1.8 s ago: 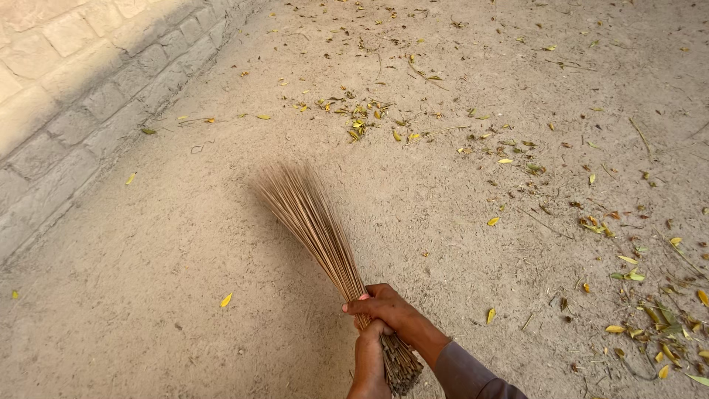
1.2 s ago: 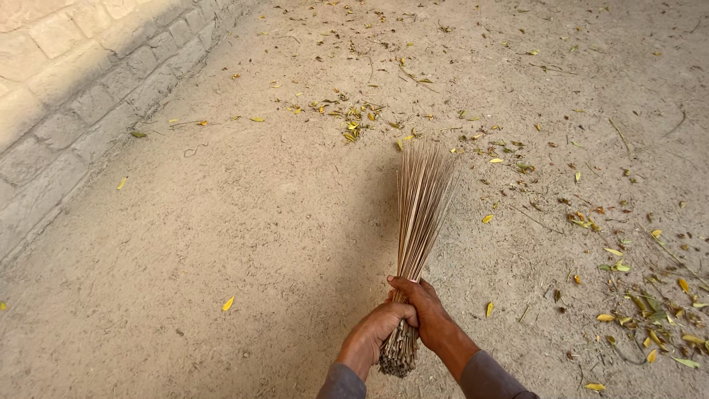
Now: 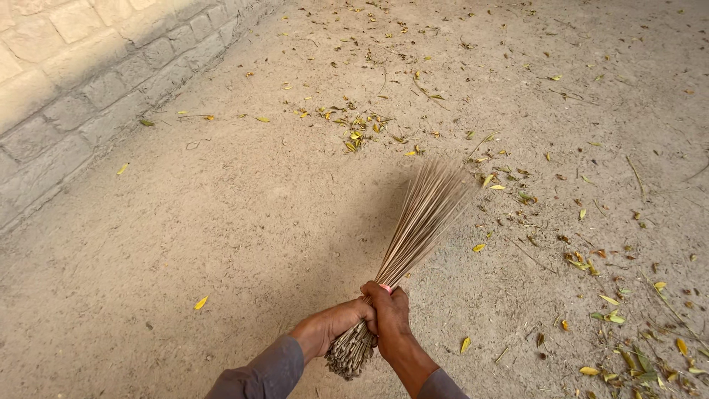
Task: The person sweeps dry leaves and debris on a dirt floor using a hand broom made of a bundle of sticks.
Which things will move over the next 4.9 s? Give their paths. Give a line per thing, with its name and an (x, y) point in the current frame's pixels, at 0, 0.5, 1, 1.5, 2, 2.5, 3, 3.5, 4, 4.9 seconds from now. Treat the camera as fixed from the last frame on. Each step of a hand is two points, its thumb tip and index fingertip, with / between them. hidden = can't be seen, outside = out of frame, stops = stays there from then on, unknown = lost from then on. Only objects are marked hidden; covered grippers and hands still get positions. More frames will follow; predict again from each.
stick hand broom with pink band: (397, 266) (343, 266) (350, 258) (371, 268) (306, 248) (320, 279) (380, 266) (376, 273) (382, 256) (202, 282)
left hand: (373, 323)/(378, 328) (373, 319)/(380, 324) (367, 321)/(373, 327) (365, 325)/(372, 325) (324, 307)/(328, 313) (349, 327)/(352, 334) (387, 333)/(390, 340) (382, 331)/(383, 338) (378, 311)/(379, 320) (238, 317)/(250, 319)
right hand: (368, 286)/(376, 291) (344, 301)/(347, 297) (340, 292)/(346, 290) (352, 292)/(356, 296) (292, 272)/(301, 278) (319, 305)/(328, 307) (366, 290)/(371, 298) (364, 296)/(364, 300) (363, 274)/(368, 283) (202, 309)/(214, 309)

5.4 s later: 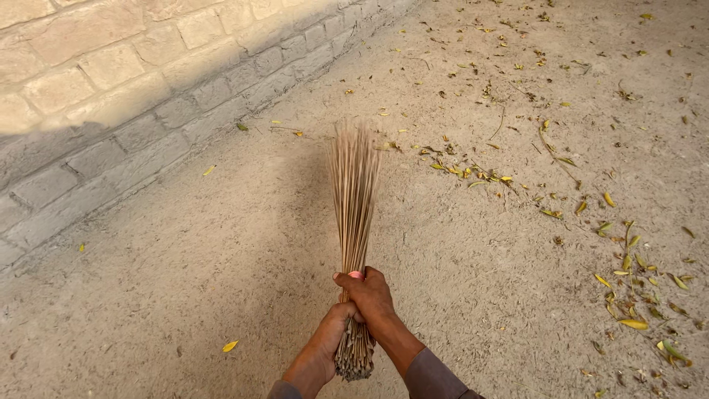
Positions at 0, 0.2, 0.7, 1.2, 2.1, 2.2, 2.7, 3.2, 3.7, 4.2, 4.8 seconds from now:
stick hand broom with pink band: (353, 253) (315, 252) (372, 243) (289, 240) (282, 235) (295, 229) (363, 219) (488, 237) (451, 254) (520, 275) (510, 273)
left hand: (356, 309)/(360, 319) (340, 301)/(347, 308) (363, 296)/(367, 307) (319, 281)/(328, 287) (316, 272)/(324, 278) (328, 266)/(331, 271) (382, 273)/(388, 280) (481, 286)/(479, 297) (475, 307)/(480, 315) (503, 335)/(504, 344) (495, 324)/(494, 332)
right hand: (338, 275)/(346, 282) (308, 278)/(318, 279) (353, 259)/(363, 274) (284, 266)/(295, 271) (281, 261)/(289, 266) (297, 251)/(301, 259) (362, 240)/(365, 248) (472, 254)/(469, 261) (445, 277)/(446, 284) (496, 288)/(495, 298) (488, 286)/(488, 292)

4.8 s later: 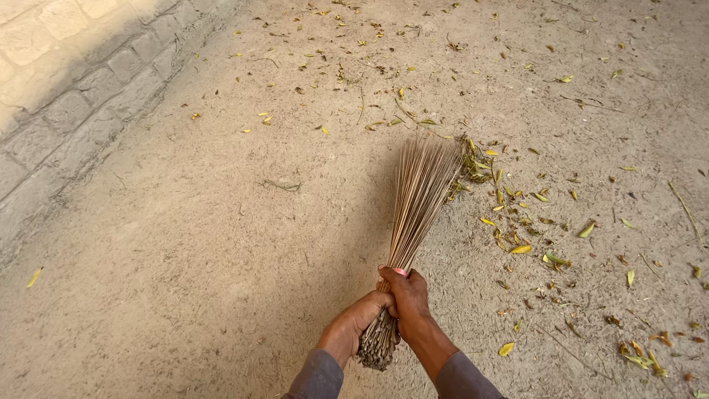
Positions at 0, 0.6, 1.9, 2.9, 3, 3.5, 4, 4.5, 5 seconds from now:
stick hand broom with pink band: (403, 250) (362, 256) (281, 231) (356, 237) (319, 241) (391, 236) (342, 222) (258, 214) (287, 224)
left hand: (394, 306)/(395, 314) (371, 312)/(373, 320) (309, 294)/(315, 299) (370, 300)/(375, 309) (352, 299)/(361, 305) (372, 293)/(373, 302) (337, 278)/(340, 285) (283, 270)/(290, 274) (305, 267)/(311, 274)
right hand: (383, 268)/(387, 273) (351, 278)/(354, 284) (273, 267)/(284, 259) (343, 264)/(351, 266) (317, 271)/(327, 270) (369, 250)/(378, 262) (324, 239)/(336, 246) (247, 247)/(258, 240) (280, 254)/(289, 248)

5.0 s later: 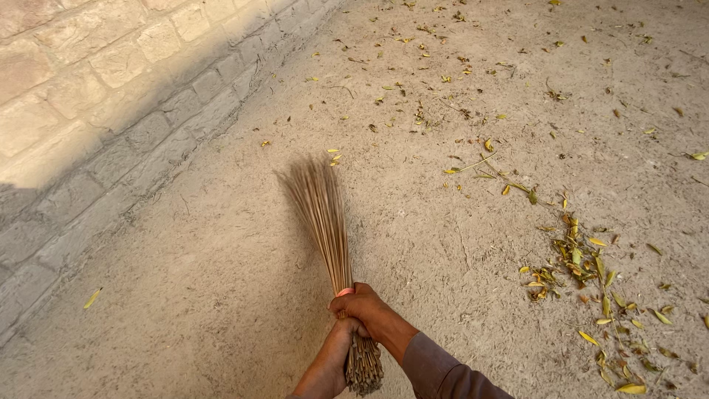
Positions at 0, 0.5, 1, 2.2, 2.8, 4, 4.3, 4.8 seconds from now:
stick hand broom with pink band: (340, 272) (341, 268) (360, 271) (407, 229) (293, 260) (323, 216) (440, 211) (410, 229)
left hand: (359, 326)/(364, 334) (359, 328)/(365, 334) (388, 326)/(394, 334) (392, 281)/(393, 289) (325, 306)/(335, 310) (344, 262)/(349, 268) (429, 258)/(429, 268) (433, 280)/(439, 288)
right hand: (331, 306)/(340, 297) (329, 294)/(338, 293) (354, 300)/(360, 301) (386, 245)/(391, 253) (294, 290)/(303, 287) (322, 242)/(328, 244) (422, 225)/(426, 230) (412, 255)/(423, 249)

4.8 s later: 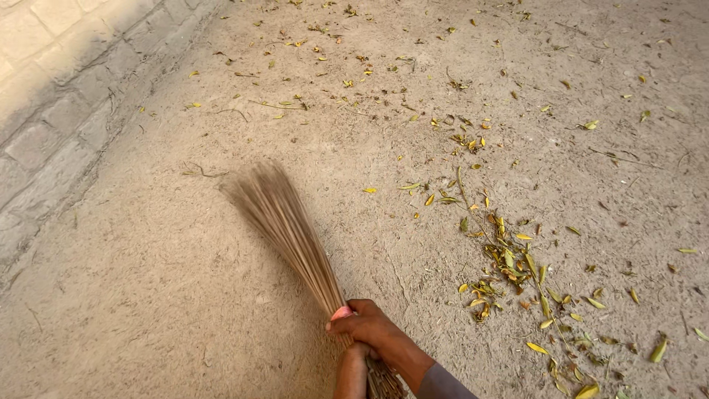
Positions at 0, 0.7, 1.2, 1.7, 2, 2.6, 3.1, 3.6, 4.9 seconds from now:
stick hand broom with pink band: (326, 288) (352, 328) (330, 362) (279, 378) (260, 378) (185, 352) (205, 345) (284, 309) (329, 289)
left hand: (362, 342)/(371, 348) (396, 386)/(404, 393) outside outside outside outside (251, 396)/(261, 397) (299, 379)/(306, 384) (309, 368)/(312, 375)
right hand: (331, 323)/(345, 308) (355, 369)/(365, 358) outside/(321, 394) outside outside/(261, 397) (178, 398)/(188, 387) (204, 389)/(217, 374) (273, 342)/(283, 340) (307, 309)/(314, 312)

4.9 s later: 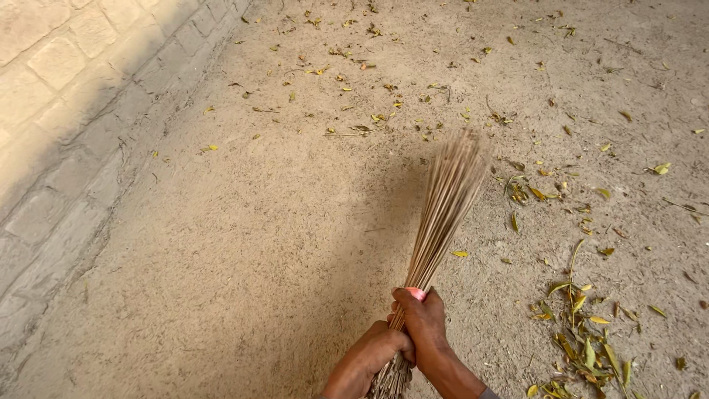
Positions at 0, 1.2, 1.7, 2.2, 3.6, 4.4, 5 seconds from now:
stick hand broom with pink band: (422, 269) (290, 266) (391, 274) (345, 279) (376, 285) (238, 332) (201, 348)
left hand: (408, 351)/(409, 358) (321, 335)/(330, 337) (388, 339)/(391, 347) (392, 336)/(399, 341) (381, 354)/(385, 362) outside (257, 398)/(263, 392)
right hand: (400, 289)/(404, 293) (280, 298)/(294, 287) (376, 293)/(381, 297) (342, 312)/(350, 308) (362, 304)/(368, 308) (220, 358)/(237, 354) (208, 396)/(213, 373)

